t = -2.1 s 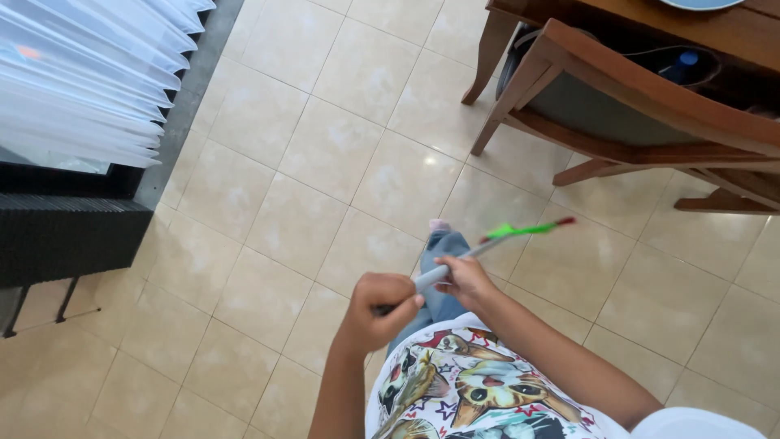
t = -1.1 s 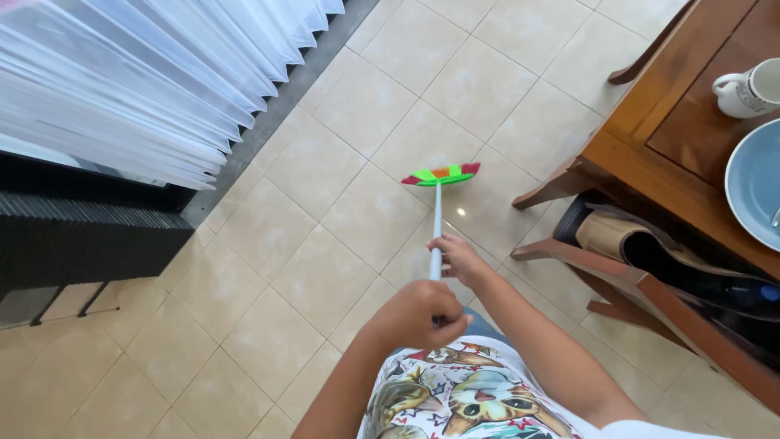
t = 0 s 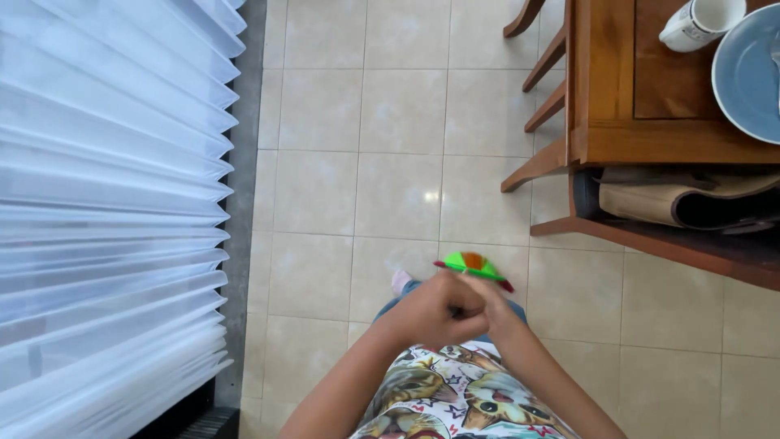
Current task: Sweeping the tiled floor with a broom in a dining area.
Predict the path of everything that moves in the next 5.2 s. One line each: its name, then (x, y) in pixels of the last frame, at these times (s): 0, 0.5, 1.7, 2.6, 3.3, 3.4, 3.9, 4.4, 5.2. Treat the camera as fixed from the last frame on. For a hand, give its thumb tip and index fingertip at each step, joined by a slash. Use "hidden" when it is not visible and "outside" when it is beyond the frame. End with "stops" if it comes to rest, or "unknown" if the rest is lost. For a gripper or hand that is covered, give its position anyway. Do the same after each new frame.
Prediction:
broom with gray handle and green, orange and red head: (470, 270) (349, 179) (418, 102) outside outside outside outside (353, 163) (201, 132)
left hand: (479, 323)/(457, 323) (408, 315)/(392, 320) (349, 111)/(335, 122) outside outside outside outside (257, 145)/(246, 137) (166, 219)/(151, 215)
right hand: (459, 271)/(447, 280) (371, 244)/(373, 246) (387, 143)/(389, 149) (242, 35)/(241, 38) (319, 25)/(315, 31) (299, 26)/(306, 25) (288, 4)/(314, 19) (345, 190)/(345, 193) (236, 188)/(239, 191)

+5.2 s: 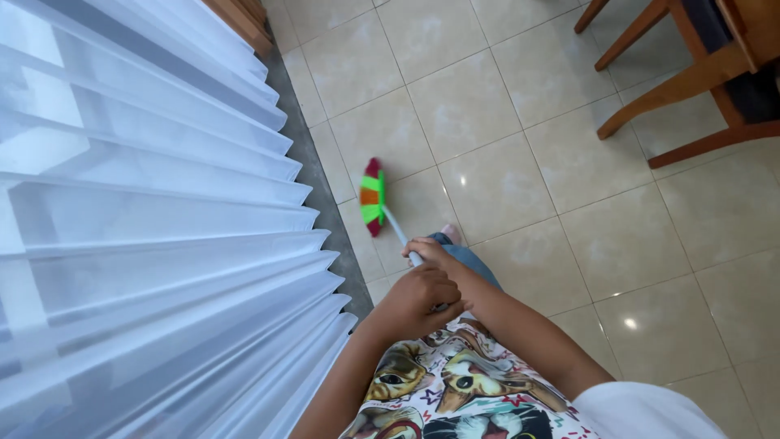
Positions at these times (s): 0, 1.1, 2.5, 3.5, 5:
broom with gray handle and green, orange and red head: (384, 207) (418, 317) (462, 413) outside outside
left hand: (468, 308)/(440, 311) (526, 431)/outside outside outside outside
right hand: (403, 249)/(406, 250) (438, 339)/(439, 340) (497, 408)/(498, 406) outside outside

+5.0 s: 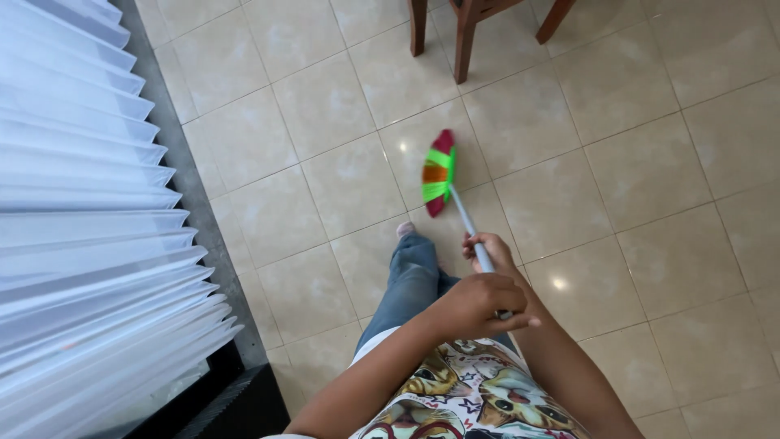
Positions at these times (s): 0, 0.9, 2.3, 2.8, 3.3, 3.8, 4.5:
broom with gray handle and green, orange and red head: (450, 184) (418, 131) (674, 111) outside outside outside outside
left hand: (534, 326)/(510, 318) (594, 221)/(574, 214) outside outside outside outside outside
right hand: (472, 239)/(466, 234) (457, 197)/(452, 201) (655, 185)/(640, 186) (742, 132)/(737, 132) outside outside outside

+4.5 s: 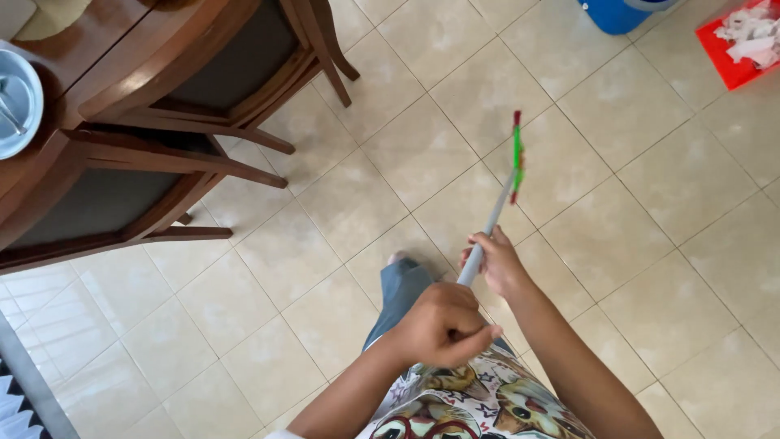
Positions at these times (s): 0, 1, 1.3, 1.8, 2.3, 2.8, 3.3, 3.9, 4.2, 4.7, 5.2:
broom with gray handle and green, orange and red head: (514, 171) (600, 85) (538, 25) (669, 27) outside outside outside (642, 166) (738, 94) outside outside
left hand: (498, 334)/(447, 339) (589, 154)/(540, 159) (707, 107)/(624, 108) outside outside outside outside outside outside outside outside
right hand: (475, 235)/(480, 234) (537, 164)/(539, 167) (521, 124)/(523, 128) (612, 123)/(612, 126) (657, 38)/(652, 38) (642, 24)/(634, 28) (688, 107)/(684, 112) (620, 206)/(621, 212) (717, 168)/(718, 170) outside outside

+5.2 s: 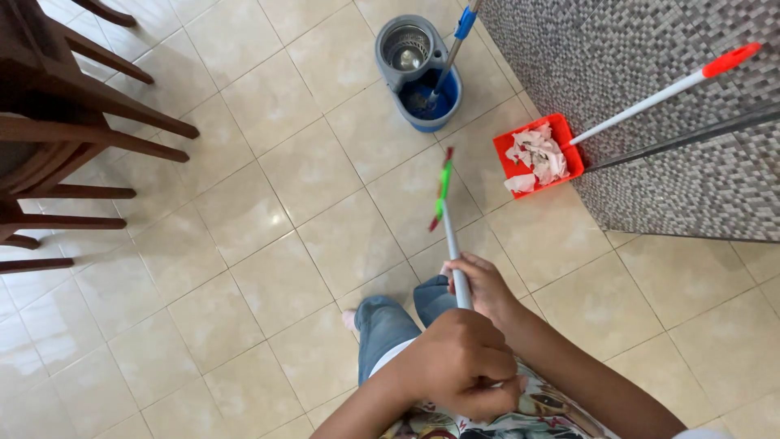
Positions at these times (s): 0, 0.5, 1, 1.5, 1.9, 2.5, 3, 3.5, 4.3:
broom with gray handle and green, orange and red head: (444, 201) (469, 206) (543, 162) (493, 179) (378, 263) outside (289, 336) (245, 346) (351, 259)
left hand: (513, 380)/(478, 379) (554, 334)/(530, 331) (557, 318)/(527, 316) (566, 363)/(540, 354) outside outside outside outside outside
right hand: (451, 261)/(453, 263) (486, 256)/(487, 260) (511, 231)/(514, 229) (502, 245)/(504, 243) (425, 303)/(427, 306) (312, 396)/(310, 392) (358, 323)/(358, 328) (335, 343)/(335, 346) (361, 308)/(361, 313)

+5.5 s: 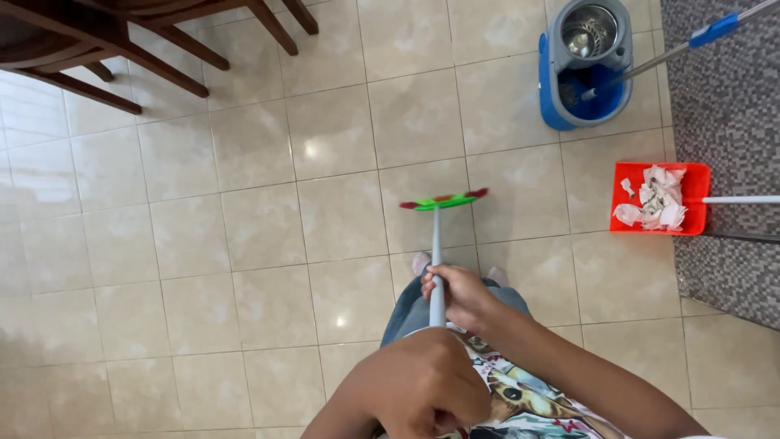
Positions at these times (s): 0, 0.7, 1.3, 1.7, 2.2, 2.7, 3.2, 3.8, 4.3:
broom with gray handle and green, orange and red head: (438, 207) (493, 211) (420, 208) (573, 221) (666, 229) (716, 257) (596, 357) (520, 375) outside
left hand: outside/(419, 407) (515, 362)/(461, 336) (560, 437)/(500, 399) (717, 418)/(644, 381) outside outside outside outside outside
right hand: (432, 265)/(429, 271) (476, 250)/(478, 254) (439, 265)/(437, 270) (550, 271)/(550, 277) (607, 298)/(605, 303) (636, 285)/(635, 290) (552, 393)/(553, 399) (549, 388)/(551, 393) outside

